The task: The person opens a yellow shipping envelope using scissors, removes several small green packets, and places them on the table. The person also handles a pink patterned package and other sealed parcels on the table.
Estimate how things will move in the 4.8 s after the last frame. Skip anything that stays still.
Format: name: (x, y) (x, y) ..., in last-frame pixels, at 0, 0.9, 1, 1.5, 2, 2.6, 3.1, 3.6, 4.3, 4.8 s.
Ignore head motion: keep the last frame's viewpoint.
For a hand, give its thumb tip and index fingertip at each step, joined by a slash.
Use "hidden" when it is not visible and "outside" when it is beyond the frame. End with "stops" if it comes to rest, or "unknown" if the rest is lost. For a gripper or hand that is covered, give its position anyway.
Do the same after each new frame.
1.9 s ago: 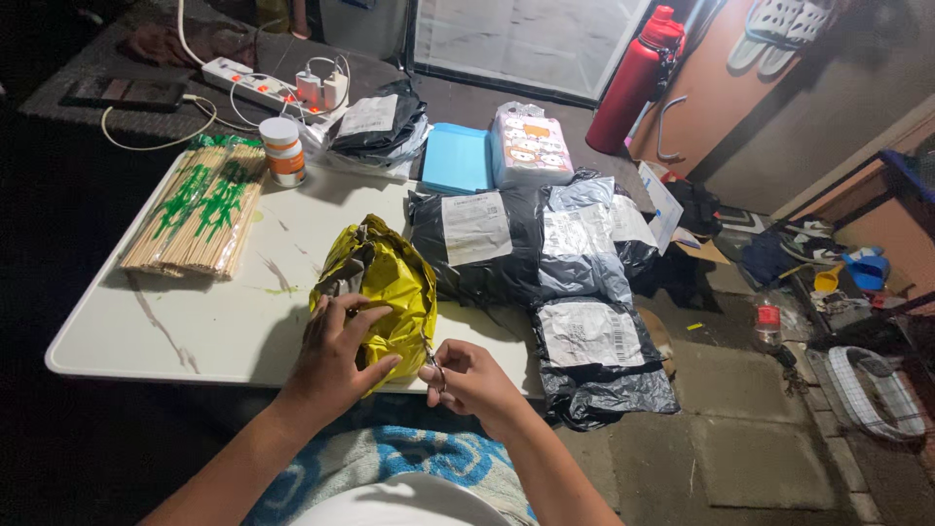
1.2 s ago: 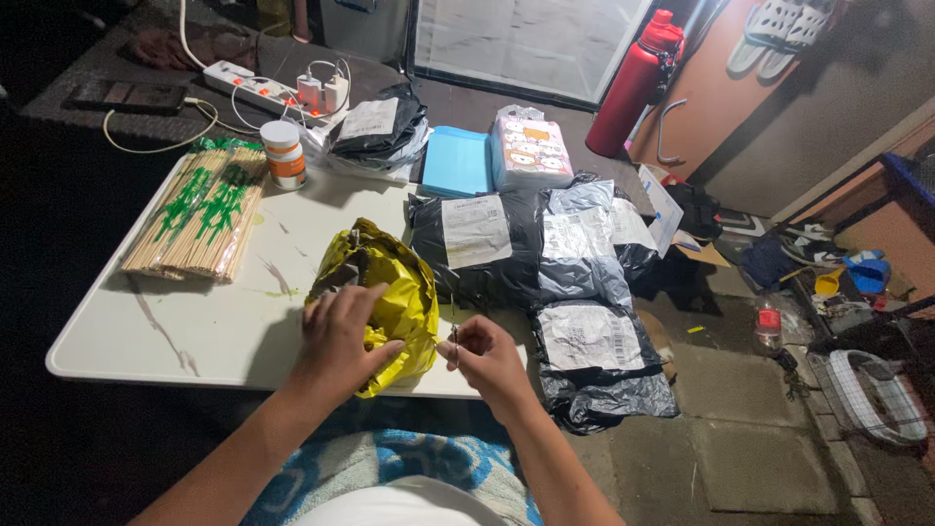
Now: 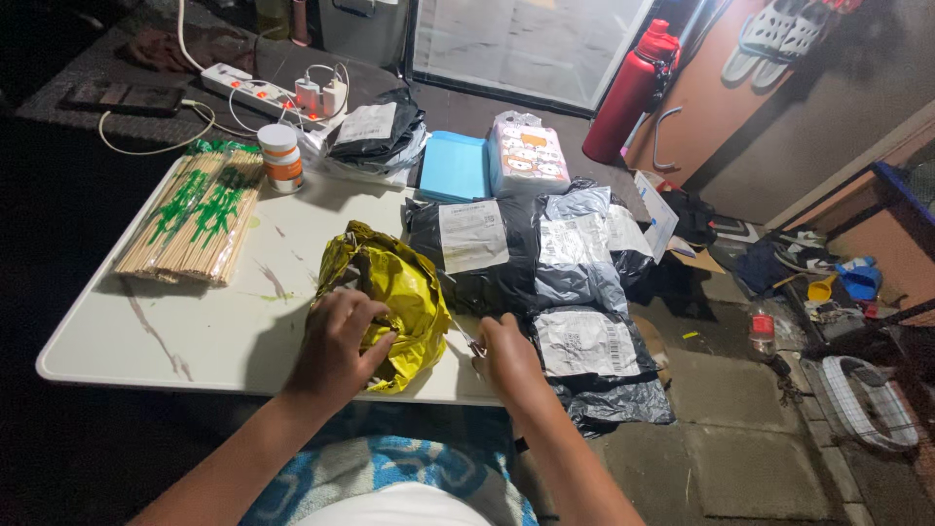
left hand: (391, 340)/(383, 311) (360, 371)/(372, 334) (362, 370)/(368, 338) (347, 362)/(343, 344) (367, 326)/(357, 311) (325, 310)/(333, 279) (336, 298)/(338, 273) (387, 329)/(327, 281) (361, 355)/(322, 286) (373, 336)/(320, 280)
right hand: (477, 361)/(487, 340) (431, 293)/(426, 283) (436, 294)/(425, 283) (455, 308)/(450, 287) (414, 291)/(411, 276) (425, 282)/(408, 263) (435, 288)/(424, 262) (421, 332)/(439, 270) (435, 334)/(434, 282) (439, 331)/(432, 297)

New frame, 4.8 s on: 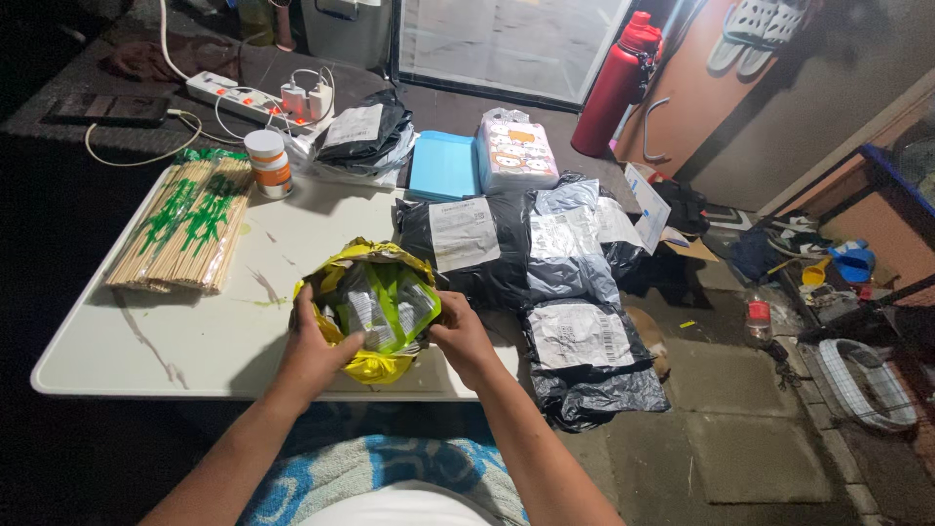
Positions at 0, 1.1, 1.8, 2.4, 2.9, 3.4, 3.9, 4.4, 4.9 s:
yellow shipping envelope: (371, 311) (334, 311) (332, 307) stops
small green packet: hidden hidden (452, 266) (405, 278) (406, 310) (421, 310) (433, 264) (436, 283) (404, 290)
left hand: (360, 336)/(304, 282) (294, 314)/(262, 246) (339, 332)/(325, 277) (381, 286)/(347, 229) (363, 286)/(377, 298) (374, 273)/(381, 297) (414, 309)/(419, 296) (421, 308)/(406, 263) (372, 266)/(363, 247)
right hand: (425, 329)/(418, 295) (390, 313)/(393, 293) (499, 255)/(499, 246) (451, 284)/(450, 259) (451, 277)/(443, 278) (479, 275)/(462, 270) (465, 274)/(443, 265) (474, 269)/(459, 259) (449, 297)/(439, 282)

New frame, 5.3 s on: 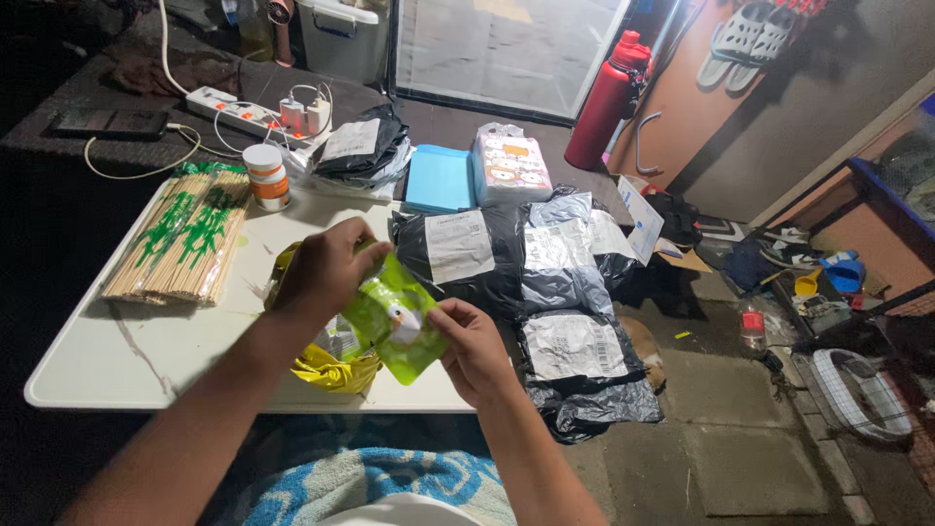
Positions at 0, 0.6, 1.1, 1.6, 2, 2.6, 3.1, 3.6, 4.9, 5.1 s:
small green packet: (394, 316) (435, 283) (435, 298) (435, 303) (436, 301) (428, 305) (448, 291) (431, 300) (424, 311) (414, 294)
left hand: (387, 250)/(367, 249) (417, 270)/(405, 249) (421, 300)/(411, 266) (422, 300)/(421, 305) (414, 297)/(411, 297) (412, 290)/(409, 297) (425, 294)/(430, 285) (408, 293)/(416, 285) (396, 283)/(397, 283) (380, 278)/(373, 275)
right hand: (437, 313)/(433, 316) (462, 305)/(455, 306) (463, 292)/(446, 291) (459, 296)/(445, 292) (465, 293)/(454, 283) (475, 295)/(454, 288) (498, 292)/(480, 280) (479, 300)/(458, 291) (473, 284)/(454, 287) (481, 282)/(462, 280)

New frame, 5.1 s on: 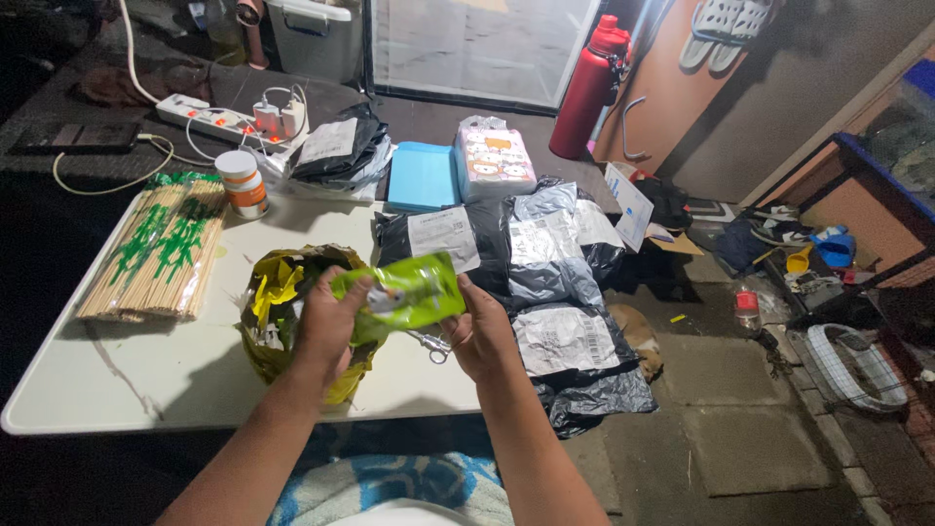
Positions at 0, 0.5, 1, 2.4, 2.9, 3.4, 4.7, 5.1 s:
small green packet: (400, 297) (417, 295) (418, 288) (421, 220) (427, 164) (426, 139) (422, 156) (423, 156)
left hand: (364, 282)/(357, 279) (377, 287)/(372, 289) (383, 302)/(381, 277) (379, 231)/(376, 203) (398, 175)/(382, 157) (395, 155)/(396, 141) (414, 191)/(413, 171) (411, 192)/(414, 170)
right hand: (468, 280)/(448, 279) (472, 277)/(453, 275) (445, 282)/(437, 282) (479, 227)/(489, 212) (467, 178)/(471, 172) (457, 152)/(456, 146) (454, 176)/(460, 179) (453, 175)/(455, 173)

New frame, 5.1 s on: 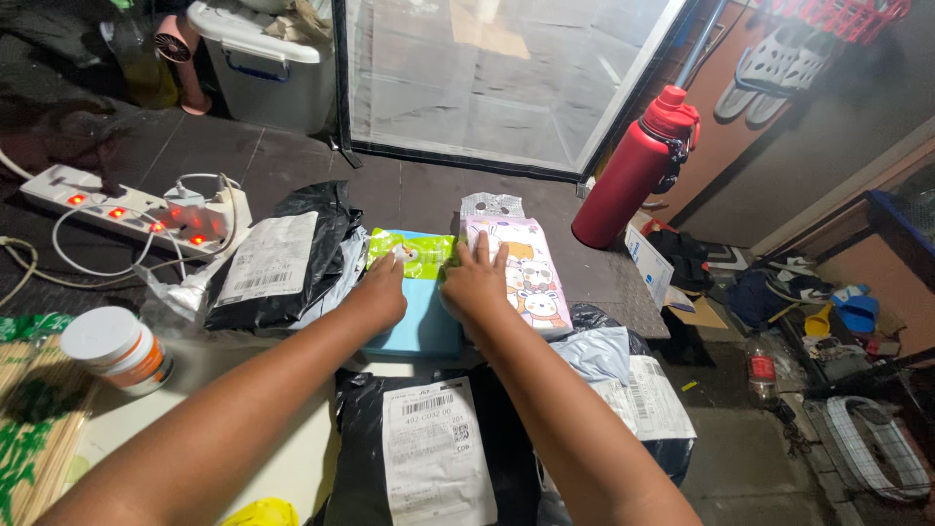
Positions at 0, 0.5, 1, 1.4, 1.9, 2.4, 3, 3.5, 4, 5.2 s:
yellow shipping envelope: (260, 514) (260, 514) outside outside outside outside stops
left hand: (393, 291)/(397, 258) (351, 378)/(349, 326) outside outside outside outside outside outside outside outside
right hand: (450, 282)/(452, 272) (440, 399)/(429, 355) outside outside outside outside outside outside outside outside

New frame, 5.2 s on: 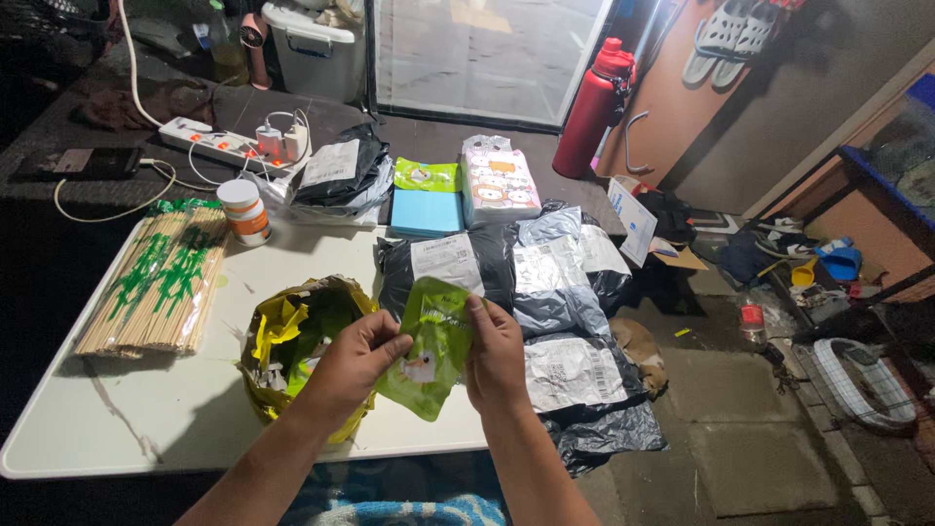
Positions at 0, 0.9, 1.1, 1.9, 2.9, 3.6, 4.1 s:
small green packet: (430, 346) (412, 319) (410, 321) (426, 340) (428, 305) (429, 181) (428, 179)
left hand: (411, 339)/(403, 346) (384, 314)/(392, 320) (389, 318)/(395, 324) (405, 356)/(399, 348) (379, 308)/(378, 303) (400, 193)/(388, 175) (414, 199)/(401, 181)
right hand: (479, 298)/(454, 301) (439, 339)/(437, 334) (441, 338)/(439, 338) (465, 298)/(457, 298) (486, 300)/(476, 290) (470, 189)/(463, 177) (462, 189)/(453, 186)

